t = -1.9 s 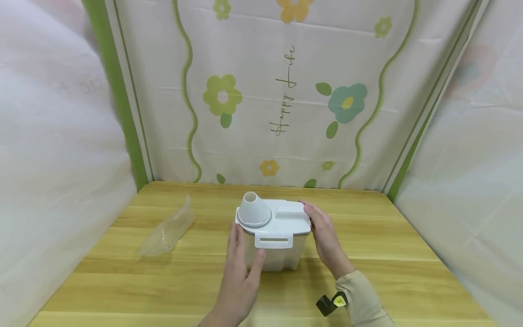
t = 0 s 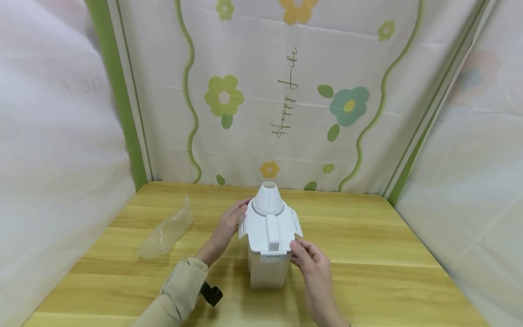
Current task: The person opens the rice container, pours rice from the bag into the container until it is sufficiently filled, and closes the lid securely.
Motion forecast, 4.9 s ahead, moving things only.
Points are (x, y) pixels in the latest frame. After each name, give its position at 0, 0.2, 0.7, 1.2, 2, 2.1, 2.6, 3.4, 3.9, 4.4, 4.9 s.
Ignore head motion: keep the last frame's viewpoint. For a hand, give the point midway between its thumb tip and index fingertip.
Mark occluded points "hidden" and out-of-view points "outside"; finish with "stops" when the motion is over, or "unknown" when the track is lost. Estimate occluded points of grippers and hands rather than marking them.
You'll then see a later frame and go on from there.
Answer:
left hand: (249, 204) (247, 208) (243, 216) (242, 225) stops
right hand: (292, 244) (292, 245) (287, 246) (295, 235) (290, 221) stops

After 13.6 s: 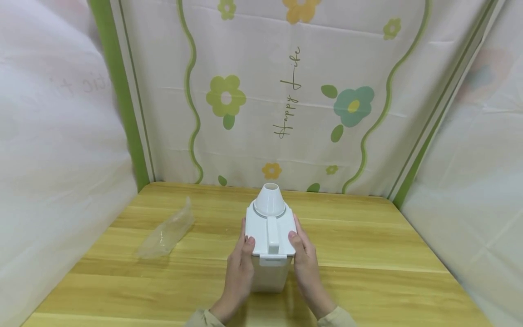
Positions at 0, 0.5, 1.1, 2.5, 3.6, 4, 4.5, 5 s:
left hand: (246, 230) (247, 230) (249, 227) (251, 219) stops

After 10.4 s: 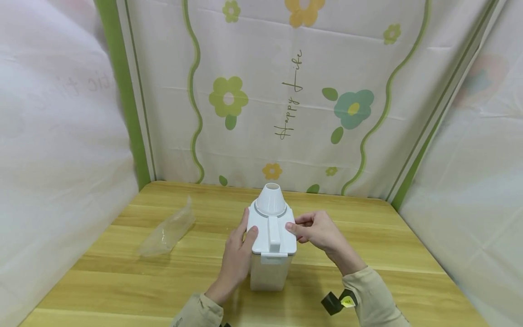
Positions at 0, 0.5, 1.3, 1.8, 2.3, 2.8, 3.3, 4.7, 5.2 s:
left hand: (251, 218) (251, 218) (251, 218) (252, 217) (253, 225) (253, 234) stops
right hand: (288, 228) (287, 229) (288, 228) (290, 228) (294, 232) (293, 241) stops

